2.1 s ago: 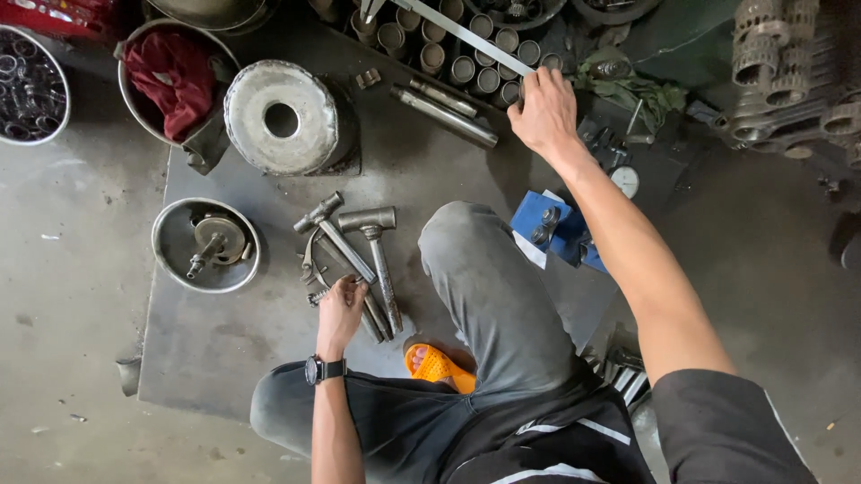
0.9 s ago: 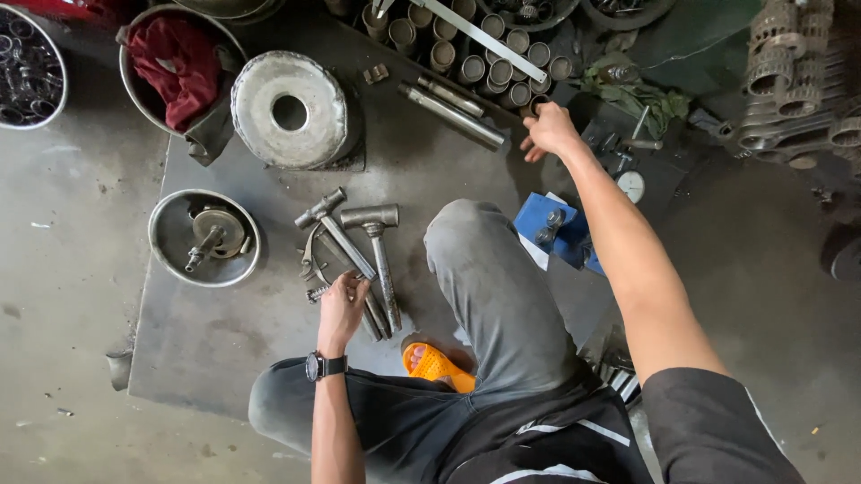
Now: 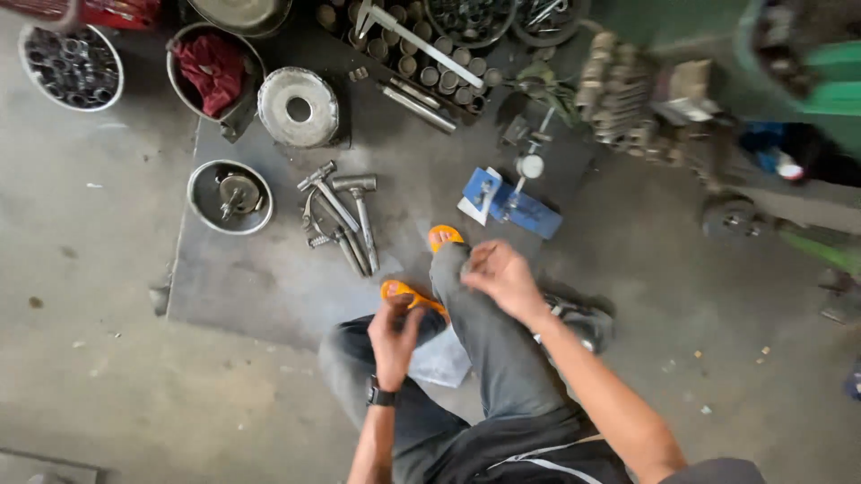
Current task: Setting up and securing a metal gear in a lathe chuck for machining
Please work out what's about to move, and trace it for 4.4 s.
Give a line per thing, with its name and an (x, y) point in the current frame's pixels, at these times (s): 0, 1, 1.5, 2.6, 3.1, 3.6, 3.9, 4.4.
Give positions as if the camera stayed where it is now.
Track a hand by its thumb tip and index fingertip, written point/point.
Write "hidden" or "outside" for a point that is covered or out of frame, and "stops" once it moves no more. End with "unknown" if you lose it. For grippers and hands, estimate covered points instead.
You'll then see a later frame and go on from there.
left hand: (422, 308)/(414, 303) outside outside unknown
right hand: (464, 278)/(474, 253) outside unknown

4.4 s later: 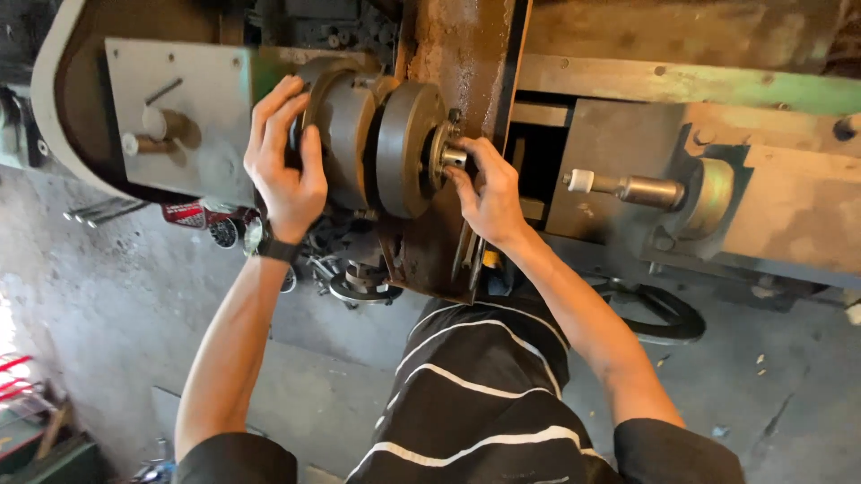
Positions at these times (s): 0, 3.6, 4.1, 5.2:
small metal gear with shaft: (453, 157) hidden (211, 174) (211, 174)
round lathe chuck: (374, 142) (432, 161) hidden hidden
curved green chuck guard: hidden (289, 239) (369, 205) (367, 246)
large handwheel with crank handle: (639, 309) (626, 297) (638, 305) (628, 300)
left hand: (304, 122)/(310, 95) (324, 294)/(186, 362) (413, 287)/(338, 315) (494, 355)/(484, 344)
right hand: (448, 168)/(452, 145) (617, 294)/(620, 296) (633, 346)/(617, 343) (674, 314)/(686, 312)

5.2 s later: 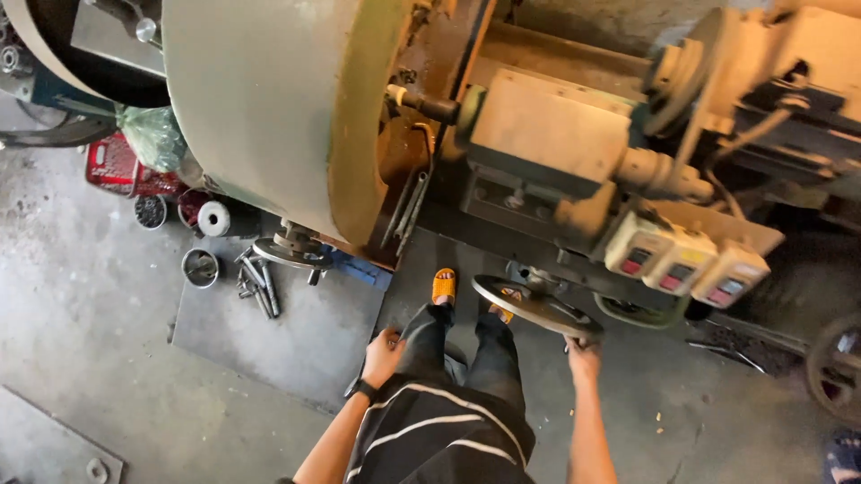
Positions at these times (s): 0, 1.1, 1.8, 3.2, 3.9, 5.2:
left hand: (404, 339)/(397, 330) (641, 253)/(653, 220) (514, 310)/(523, 292) (306, 286)/(273, 260) stops
right hand: (574, 329)/(585, 331) (725, 288)/(753, 272) (656, 322)/(665, 329) (459, 313)/(464, 317) (573, 344)/(572, 357) (573, 353)/(574, 361)

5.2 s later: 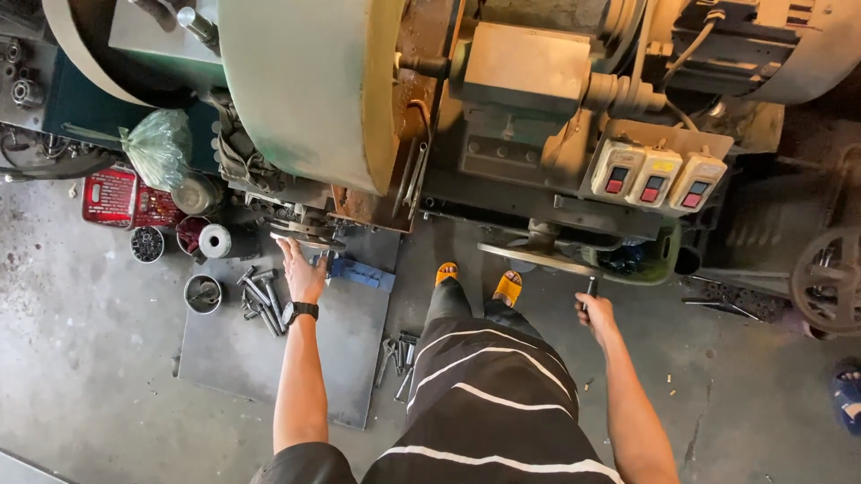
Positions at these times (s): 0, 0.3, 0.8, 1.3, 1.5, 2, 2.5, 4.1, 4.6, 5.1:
large handwheel with crank handle: (538, 257) (539, 257) (542, 258) (539, 258) (540, 258) (545, 260) (545, 260) (543, 267) (547, 273) (535, 256)
left hand: (323, 261)/(290, 240) (323, 260)/(289, 238) (323, 261)/(290, 239) (323, 264)/(290, 240) (338, 263)/(298, 240) (594, 239)/(615, 205) (597, 208)/(624, 181) unknown
right hand: (575, 294)/(577, 301) (572, 294)/(574, 303) (466, 274)/(469, 281) (574, 297)/(575, 307) (571, 290)/(589, 302) (631, 239)/(654, 205) (627, 236)/(651, 194) (480, 262)/(494, 267) (591, 306)/(596, 315) (469, 265)/(479, 265)

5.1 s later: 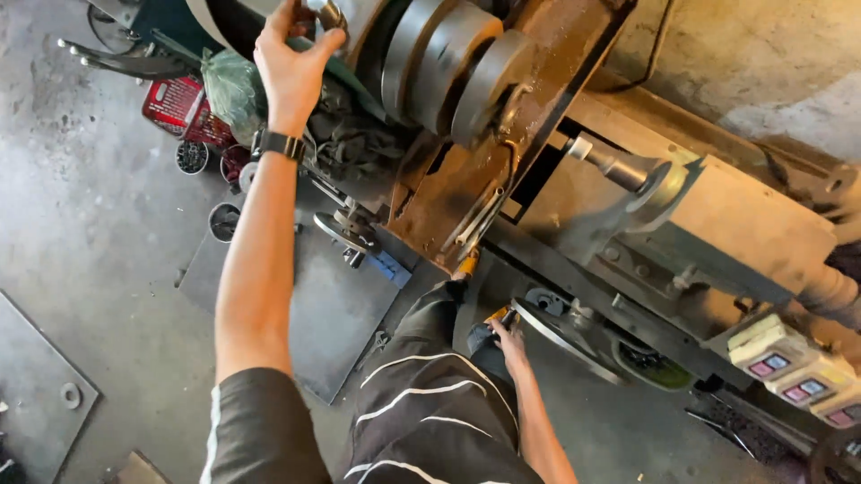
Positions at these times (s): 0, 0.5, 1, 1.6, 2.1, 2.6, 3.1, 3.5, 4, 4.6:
small metal gear with shaft: (324, 11) (464, 186) (491, 203) (516, 218) (524, 148) (524, 121) (527, 115) stops
round lathe chuck: (455, 67) (455, 67) (455, 67) (466, 73) (453, 90) (453, 86) (453, 85) (457, 76) (459, 73) (473, 67)
left hand: (338, 29)/(319, 7) (471, 199)/(476, 180) (524, 274)/(554, 255) (475, 4)/outside (457, 20)/outside (456, 21)/outside (449, 22)/outside (455, 25)/outside (451, 23)/outside (440, 27)/outside
right hand: (498, 324)/(506, 323) (574, 398)/(579, 410) (513, 292)/(526, 272) (515, 216)/(529, 200) (528, 142)/(545, 127) (528, 118)/(543, 100) (533, 104)/(534, 98) (608, 57)/(553, 43) (583, 28)/(525, 36) (572, 125)/(559, 117)

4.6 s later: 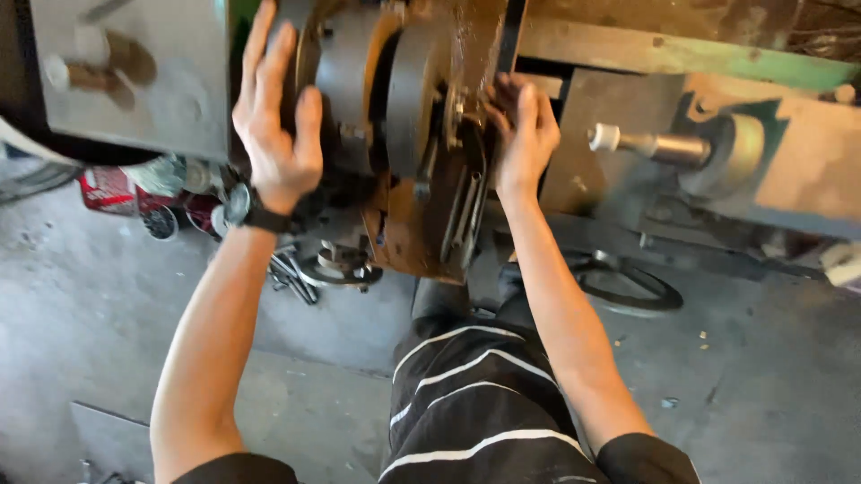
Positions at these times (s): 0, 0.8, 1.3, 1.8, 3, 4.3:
round lathe chuck: (377, 83) (374, 95) (369, 90) (382, 62) (380, 52) (399, 68)
long steel wrench: (456, 215) (456, 215) (442, 229) (383, 262) (375, 246) (437, 264)
left hand: (307, 89)/(288, 30) (301, 102)/(268, 52) (298, 99)/(270, 43) (502, 136)/(494, 93) (460, 124)/(489, 88) (510, 101)/(500, 80)
right hand: (526, 96)/(507, 86) (434, 272)/(456, 263) (436, 238)/(435, 248) (394, 289)/(371, 279) (393, 242)/(381, 233) (452, 255)/(470, 233)

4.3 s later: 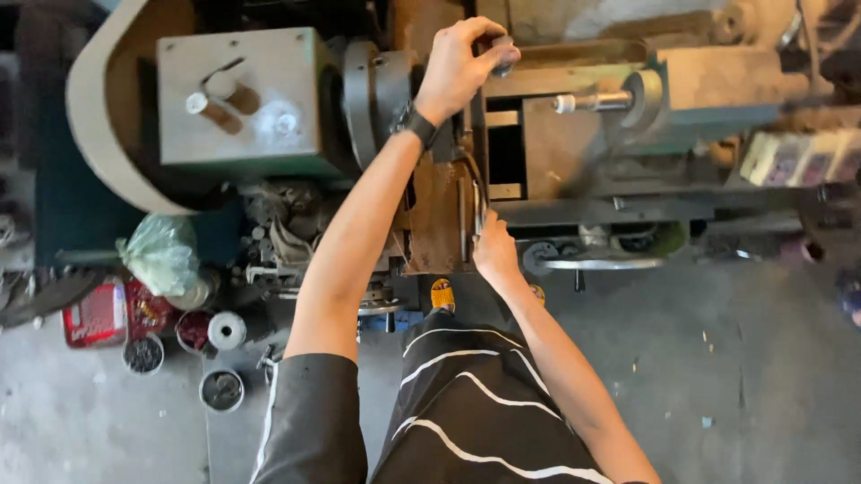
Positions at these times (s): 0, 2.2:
long steel wrench: (478, 212) (574, 150)
left hand: (513, 53)/(503, 47) (400, 105)/(309, 23)
right hand: (477, 237)/(486, 216) (660, 295)/(654, 302)

